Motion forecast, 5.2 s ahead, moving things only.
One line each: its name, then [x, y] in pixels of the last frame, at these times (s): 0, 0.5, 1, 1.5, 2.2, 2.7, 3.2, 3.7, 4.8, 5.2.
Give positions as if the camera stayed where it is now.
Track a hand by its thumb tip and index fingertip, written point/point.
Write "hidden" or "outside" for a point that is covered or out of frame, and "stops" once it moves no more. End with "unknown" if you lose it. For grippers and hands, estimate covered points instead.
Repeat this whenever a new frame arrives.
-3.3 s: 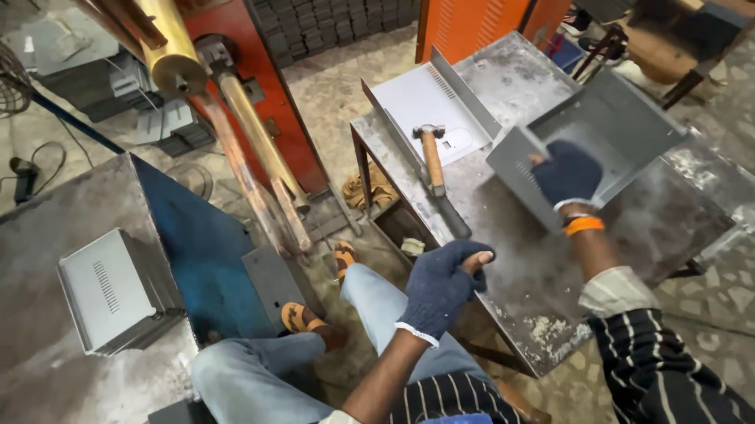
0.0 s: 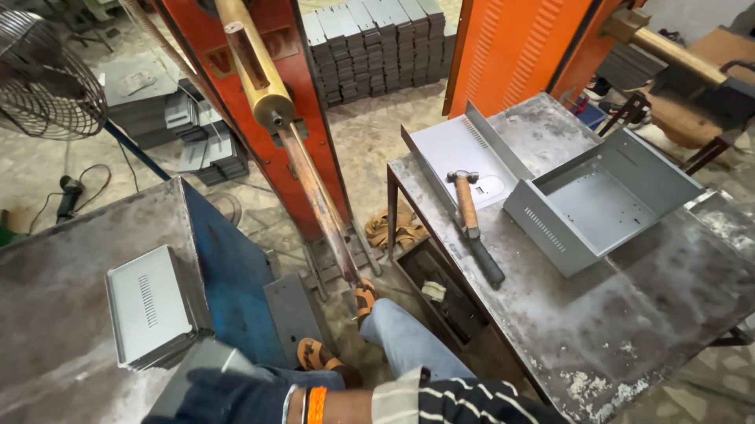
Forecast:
gray folded sheet-metal chassis: hidden [119, 302] [243, 172] [468, 213] [367, 210] [368, 215] [369, 206] [370, 212] [362, 211] [348, 211]
small gray vented end plate: [149, 302] [149, 302] [149, 302] [149, 302] [149, 302] [156, 259] [287, 350] [210, 342] [277, 299] [256, 300]

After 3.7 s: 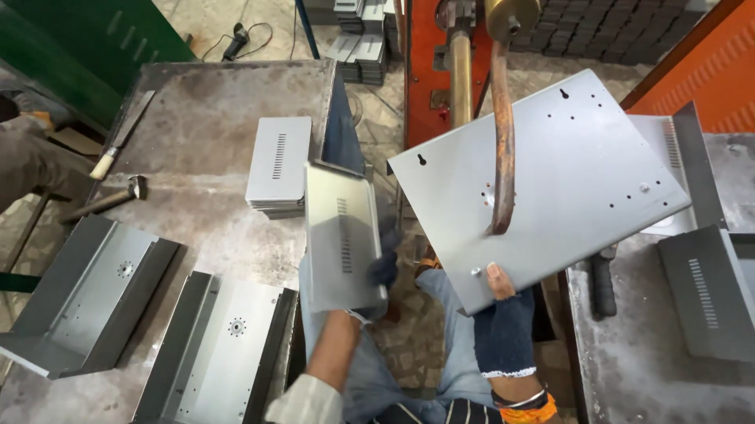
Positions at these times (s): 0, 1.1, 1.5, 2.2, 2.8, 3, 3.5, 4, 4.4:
gray folded sheet-metal chassis: [538, 186] [527, 181] [523, 175] [552, 153] [548, 149] [546, 146] [549, 143] [551, 132] [560, 124]
small gray vented end plate: [343, 238] [423, 241] [427, 236] [491, 213] [464, 198] [467, 195] [506, 192] [489, 179] [479, 161]
left hand: [351, 224]/[387, 218] [403, 226]/[426, 218] [449, 256]/[400, 212] [461, 224]/[419, 188] [464, 221]/[420, 184] [467, 219]/[421, 181] [487, 244]/[427, 181] [488, 257]/[430, 170] [485, 241]/[435, 152]
right hand: [494, 272]/[490, 261] [487, 289]/[483, 261] [502, 259]/[499, 239] [543, 207]/[538, 197] [549, 206]/[539, 194] [546, 204]/[537, 189] [552, 202]/[541, 189] [548, 192]/[536, 178] [551, 184]/[533, 170]

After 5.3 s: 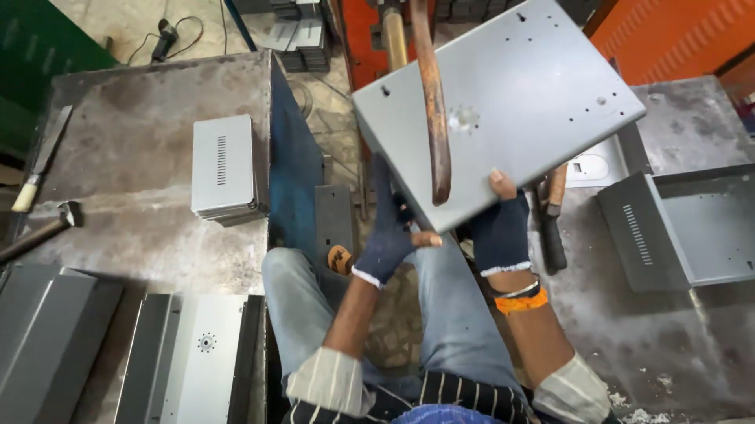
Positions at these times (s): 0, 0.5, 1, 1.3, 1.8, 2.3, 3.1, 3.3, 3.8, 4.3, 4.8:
gray folded sheet-metal chassis: [495, 111] [491, 150] [497, 128] [495, 124] [485, 121] [501, 121] [478, 118] [454, 124] [434, 127] [404, 122] [475, 131]
small gray vented end plate: [389, 174] [459, 251] [477, 231] [479, 226] [486, 224] [505, 223] [473, 224] [452, 229] [431, 230] [390, 229] [457, 231]
left hand: [441, 239]/[382, 159] [385, 212]/[388, 173] [399, 204]/[410, 182] [401, 201]/[407, 181] [402, 201]/[409, 182] [436, 214]/[424, 176] [388, 217]/[385, 196] [373, 226]/[373, 201] [345, 221]/[356, 232] [311, 212]/[327, 221] [386, 209]/[378, 187]
right hand: [497, 178]/[490, 159] [550, 191]/[533, 161] [562, 160]/[542, 161] [559, 151]/[532, 145] [554, 147]/[529, 142] [570, 135]/[536, 129] [545, 142]/[511, 137] [527, 145]/[502, 142] [502, 147]/[470, 141] [475, 150]/[453, 145] [526, 167]/[530, 143]

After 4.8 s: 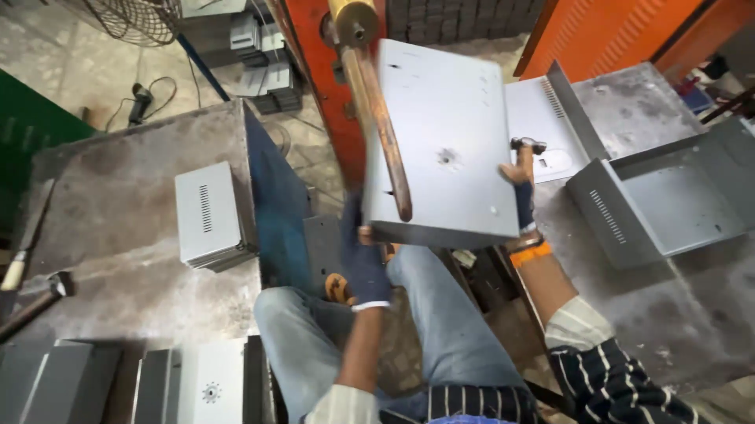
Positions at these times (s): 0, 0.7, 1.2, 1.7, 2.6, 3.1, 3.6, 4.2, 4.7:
gray folded sheet-metal chassis: [444, 141] [460, 205] [500, 169] [500, 169] [495, 159] [492, 150] [507, 192] [424, 270] [368, 265]
small gray vented end plate: [439, 237] [389, 215] [402, 223] [401, 227] [396, 207] [392, 200] [400, 238] [419, 271] [451, 274]
left hand: [367, 223]/[359, 203] [406, 195]/[378, 164] [409, 226]/[386, 175] [407, 228]/[385, 177] [397, 192]/[385, 152] [356, 175]/[391, 162] [359, 198]/[392, 179] [350, 276]/[362, 278] [376, 223]/[365, 251]
right hand: [497, 170]/[499, 147] [432, 161]/[452, 175] [438, 160]/[462, 172] [435, 161]/[460, 176] [431, 146]/[456, 157] [429, 143]/[451, 152] [435, 181]/[464, 193] [496, 218]/[492, 240] [513, 223]/[487, 208]

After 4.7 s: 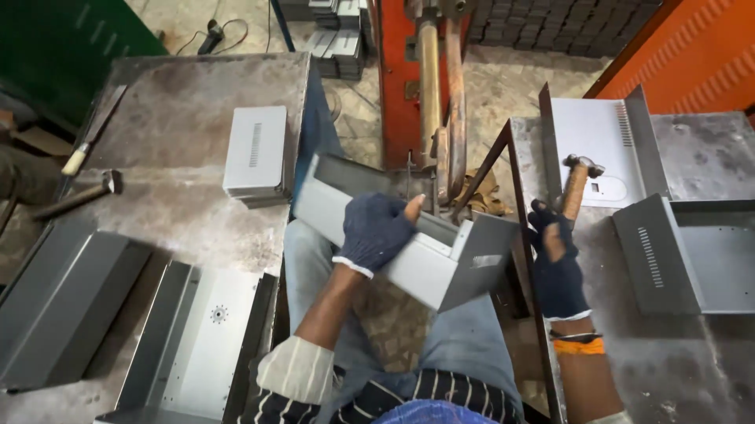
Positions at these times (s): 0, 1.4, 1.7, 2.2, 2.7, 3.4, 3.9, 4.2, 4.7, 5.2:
gray folded sheet-metal chassis: [401, 233] [414, 87] [400, 91] [402, 98] [389, 103] [400, 102] [401, 119] [442, 177] [644, 349] outside
small gray vented end plate: [481, 260] [478, 181] [478, 185] [484, 162] [484, 170] [487, 167] [489, 178] [482, 229] [533, 278] [630, 336]
left hand: [418, 194]/[400, 220] [433, 140]/[421, 141] [433, 147]/[423, 143] [445, 123]/[430, 122] [447, 123]/[432, 123] [451, 128]/[431, 129] [445, 141]/[431, 143] [441, 181]/[425, 183] [479, 239]/[456, 252] [600, 299]/[563, 312]
right hand: [556, 225]/[530, 206] [461, 200]/[477, 160] [465, 208]/[478, 168] [483, 159]/[485, 136] [490, 161]/[492, 138] [488, 169]/[489, 148] [489, 179]/[491, 152] [484, 232]/[504, 177] [559, 272]/[538, 224] [632, 260]/[612, 280]

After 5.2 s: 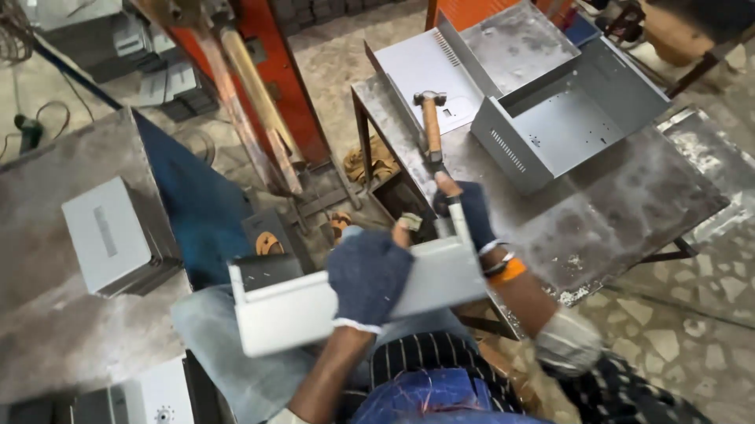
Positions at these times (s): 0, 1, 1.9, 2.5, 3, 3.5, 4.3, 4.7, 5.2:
gray folded sheet-metal chassis: [360, 289] [561, 85] [487, 110] [392, 141] stops
small gray vented end plate: [464, 236] [633, 93] hidden hidden hidden hidden hidden hidden hidden
gray folded sheet-metal chassis: [147, 403] [147, 403] outside outside outside [246, 130] [270, 155] [272, 154] [270, 160]
left hand: [410, 223]/[401, 248] [448, 207]/[439, 215] [177, 337]/[157, 338] [122, 371]/[117, 366] [8, 365]/outside [330, 215]/[326, 205] [320, 232]/[321, 226] [319, 230]/[322, 226] [265, 236]/[291, 236]
right hand: [446, 173]/[444, 196] [612, 110]/[621, 124] [197, 307]/[186, 292] [123, 378]/[45, 393] [123, 342]/[93, 237] [377, 186]/[369, 194] [338, 213]/[331, 208] stops

